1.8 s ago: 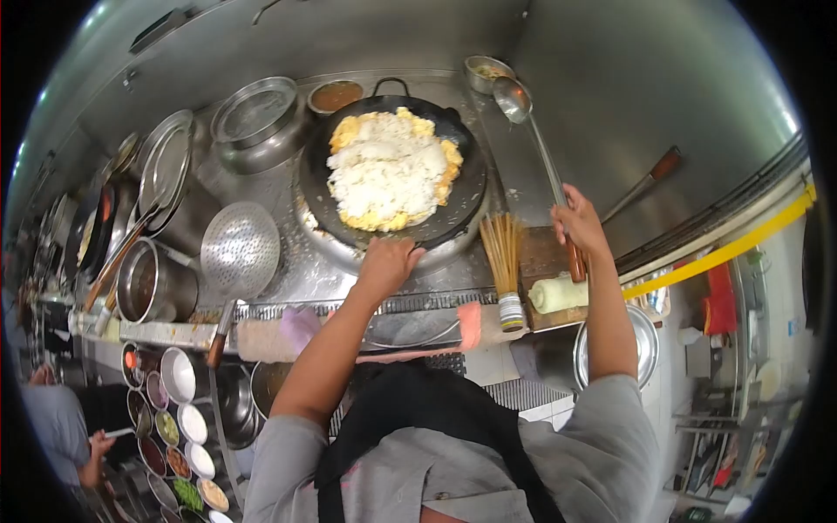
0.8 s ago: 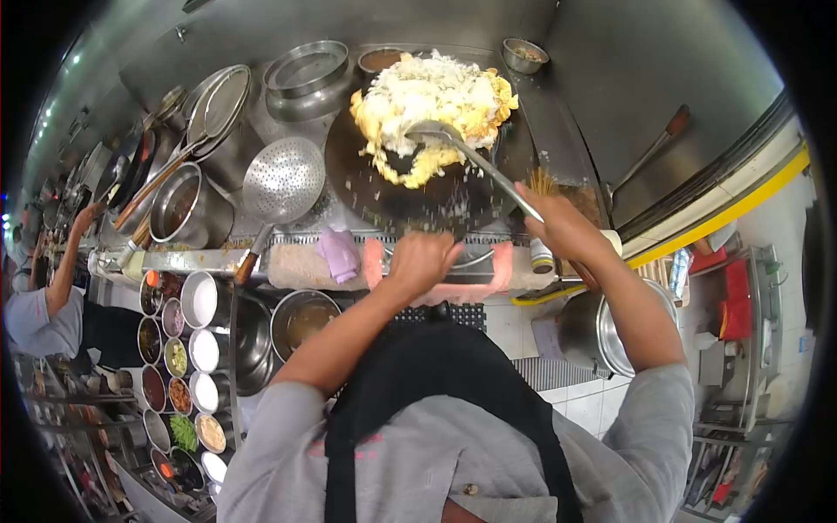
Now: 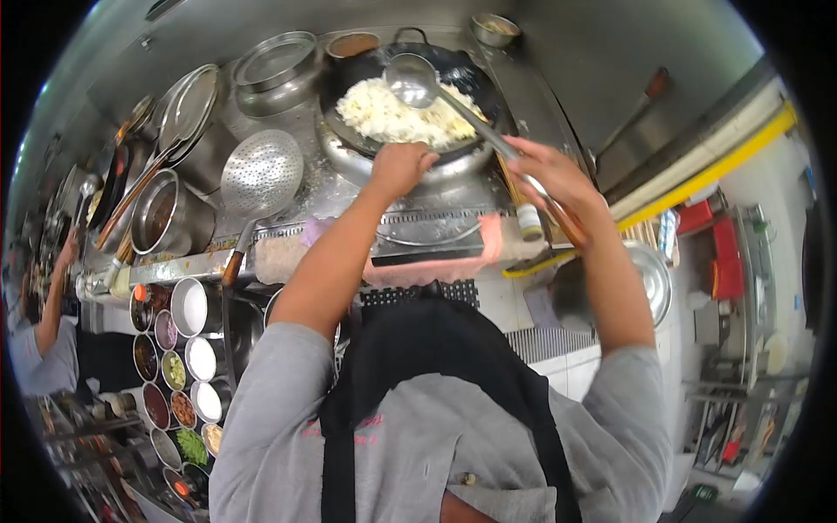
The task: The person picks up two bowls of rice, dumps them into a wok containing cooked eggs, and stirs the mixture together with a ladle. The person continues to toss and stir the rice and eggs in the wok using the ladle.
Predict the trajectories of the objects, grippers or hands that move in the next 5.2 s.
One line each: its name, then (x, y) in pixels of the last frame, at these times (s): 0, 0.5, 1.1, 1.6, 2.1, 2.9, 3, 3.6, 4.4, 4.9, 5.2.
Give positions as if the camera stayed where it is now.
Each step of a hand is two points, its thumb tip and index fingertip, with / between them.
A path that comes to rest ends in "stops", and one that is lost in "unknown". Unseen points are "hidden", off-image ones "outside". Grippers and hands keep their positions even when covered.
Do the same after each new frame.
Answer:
black wok: (411, 102) (416, 98) (409, 92) (411, 91) (410, 87) (428, 98) (425, 108) (415, 113) (409, 108) (408, 114) (407, 105)
metal ladle with wooden handle: (484, 131) (474, 128) (509, 38) (472, 37) (443, 18) (477, 37) (487, 27) (503, 41) (488, 41) (458, 53) (469, 52)
left hand: (435, 156)/(421, 159) (438, 152)/(423, 155) (438, 151)/(423, 155) (437, 151)/(423, 155) (438, 149)/(423, 154) (461, 152)/(443, 159) (474, 190)/(456, 192) (458, 176)/(435, 183) (455, 176)/(433, 182) (450, 186)/(430, 191) (451, 177)/(429, 184)
right hand: (512, 168)/(502, 144) (493, 179)/(493, 145) outside outside outside outside outside outside outside outside outside

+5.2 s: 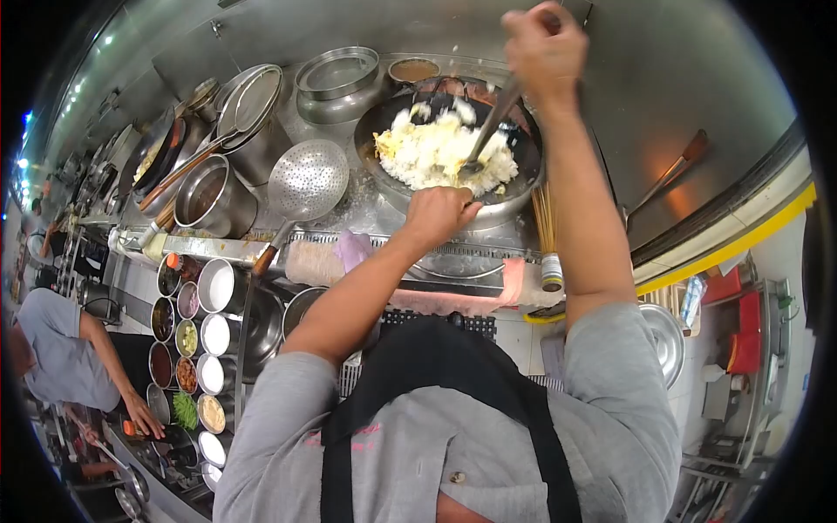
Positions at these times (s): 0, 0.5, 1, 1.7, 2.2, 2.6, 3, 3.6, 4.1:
black wok: (449, 144) (447, 150) (450, 155) (457, 128) stops
metal ladle with wooden handle: (504, 105) (502, 102) (509, 76) (510, 71) (504, 83) (474, 75) (474, 78) (511, 90) (484, 85)
left hand: (479, 218)/(458, 221) (474, 230)/(456, 233) (478, 240)/(459, 241) (474, 189)/(459, 192) stops
right hand: (510, 14)/(525, 32) (507, 16)/(520, 31) outside/(531, 7) (519, 8)/(531, 18) (515, 18)/(526, 27) (471, 18)/(484, 28) (474, 18)/(485, 28) (522, 24)/(538, 38) (486, 27)/(499, 39)

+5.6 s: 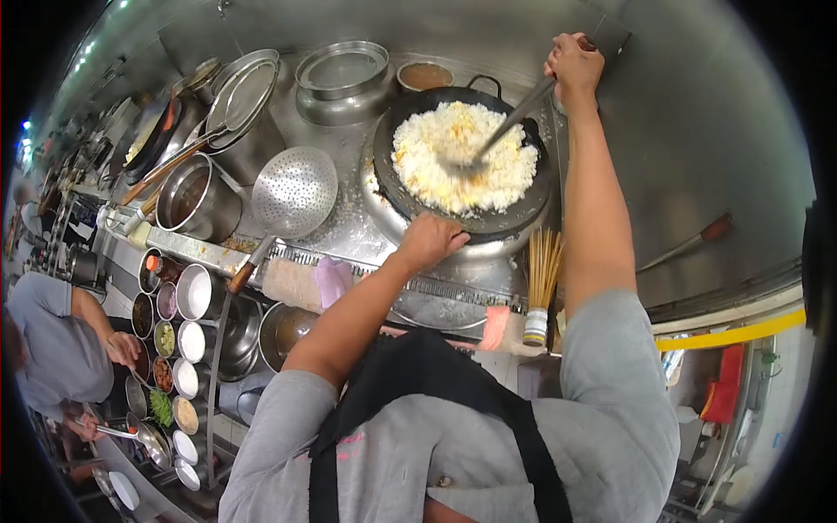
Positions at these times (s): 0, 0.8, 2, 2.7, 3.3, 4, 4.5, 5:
black wok: (463, 162) (456, 183) (438, 199) (434, 207) (431, 214) (435, 195) (430, 217) (458, 168)
metal ladle with wooden handle: (521, 111) (534, 145) (477, 223) (508, 212) (495, 178) (487, 202) (519, 172) (498, 133)
left hand: (467, 237)/(450, 236) (484, 259)/(464, 257) (460, 274)/(437, 271) (454, 289)/(431, 287) (444, 319)/(426, 315) (449, 285)/(431, 282) (444, 327)/(425, 323) (465, 238)/(450, 237)
right hand: (561, 32)/(572, 45) (585, 20)/(603, 47) (512, 93)/(532, 129) (573, 73)/(592, 121) (528, 77)/(546, 108) (543, 71)/(563, 105) (581, 56)/(598, 89) (535, 45)/(548, 66)

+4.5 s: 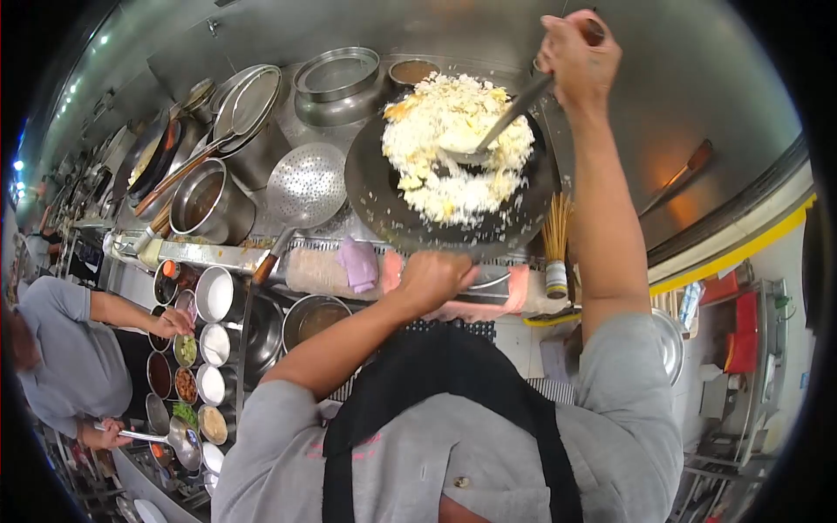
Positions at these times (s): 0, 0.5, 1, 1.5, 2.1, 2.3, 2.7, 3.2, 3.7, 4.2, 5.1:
black wok: (449, 173) (463, 136) stops
metal ladle with wooden handle: (523, 102) (499, 85) (541, 96) (486, 98) (504, 57) (493, 58) (492, 65) (521, 74) (561, 98) (540, 98) (502, 99)
left hand: (476, 272)/(457, 272) (479, 197)/(465, 199) stops
right hand: (550, 13)/(567, 33) (516, 15)/(528, 29) (566, 35)/(581, 48) (490, 33)/(505, 46) outside outside/(518, 1) (495, 6)/(507, 13) (529, 12)/(544, 26) (596, 38)/(606, 53) (566, 40)/(577, 54) (515, 42)/(527, 50)

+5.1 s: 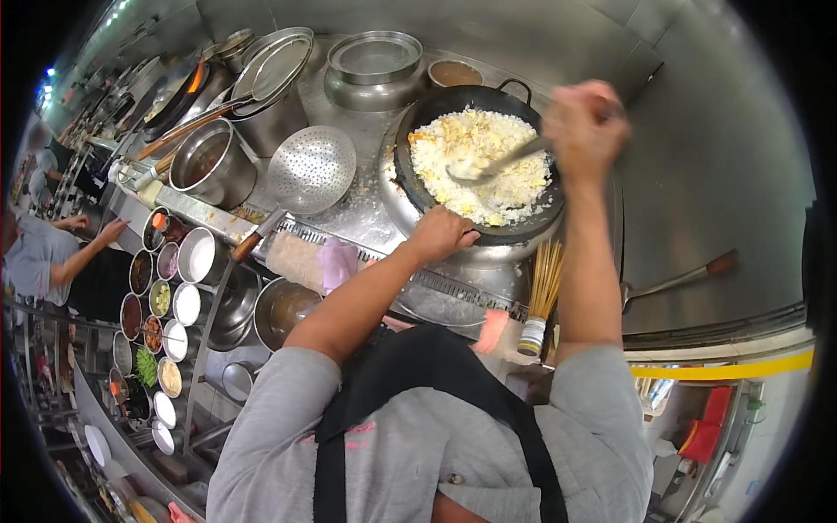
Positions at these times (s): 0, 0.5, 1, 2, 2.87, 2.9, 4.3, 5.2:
black wok: (479, 162) (480, 163) (482, 162) (486, 162) (473, 197) (471, 187) (458, 202) (458, 195)
metal ladle with wooden handle: (526, 150) (505, 110) (574, 122) (543, 119) (598, 207) (593, 216) (534, 187) (571, 200)
left hand: (476, 237)/(460, 236) (475, 237)/(460, 236) (478, 235)/(462, 235) (477, 236)/(463, 234) (477, 280)/(457, 275) (482, 262)/(460, 257) (448, 311)/(431, 305) (464, 293)/(440, 286)
right hand: (562, 86)/(574, 101) (498, 29)/(514, 43) (599, 30)/(616, 51) (554, 37)/(568, 51) (678, 92)/(687, 134) (669, 91)/(680, 136) (595, 115)/(601, 141) (650, 91)/(667, 125)

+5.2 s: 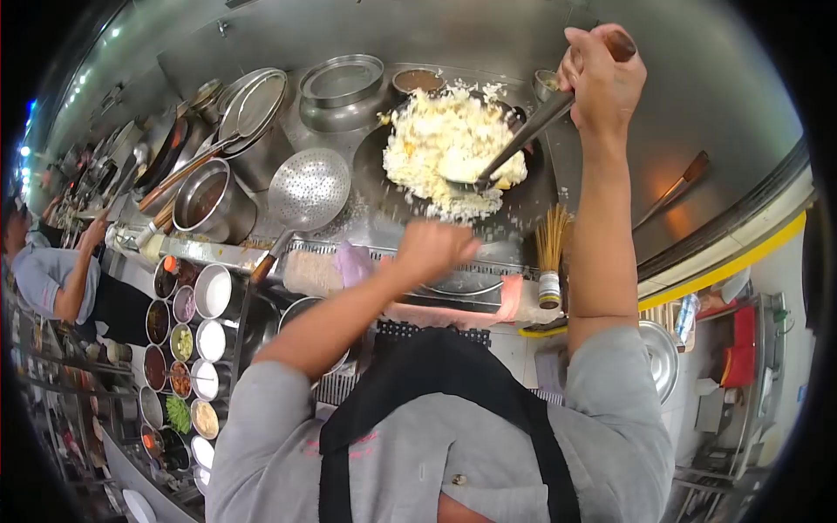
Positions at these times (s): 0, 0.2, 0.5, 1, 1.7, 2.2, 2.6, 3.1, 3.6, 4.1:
black wok: (451, 163) (455, 152) (460, 150) (464, 144) (461, 143) (459, 144) (458, 144) (459, 143) (463, 144) (464, 173)
metal ladle with wooden handle: (539, 122) (504, 124) (551, 85) (519, 104) (501, 91) (526, 108) (502, 73) (452, 76) (503, 93) (515, 105)
left hand: (478, 245)/(455, 247) (482, 227)/(462, 229) (478, 213)/(461, 216) (478, 206)/(463, 209) (478, 204)/(464, 206) (478, 206)/(464, 208) (478, 207)/(464, 210) (478, 205)/(465, 207) (479, 204)/(465, 207) (497, 268)/(479, 265)
right hand: (566, 29)/(586, 47) (528, 34)/(543, 46) outside/(625, 5) (540, 51)/(551, 63) (508, 32)/(521, 43) (553, 48)/(566, 61) (529, 5)/(543, 16) (459, 12)/(474, 20) (529, 26)/(539, 34) (547, 24)/(561, 37)

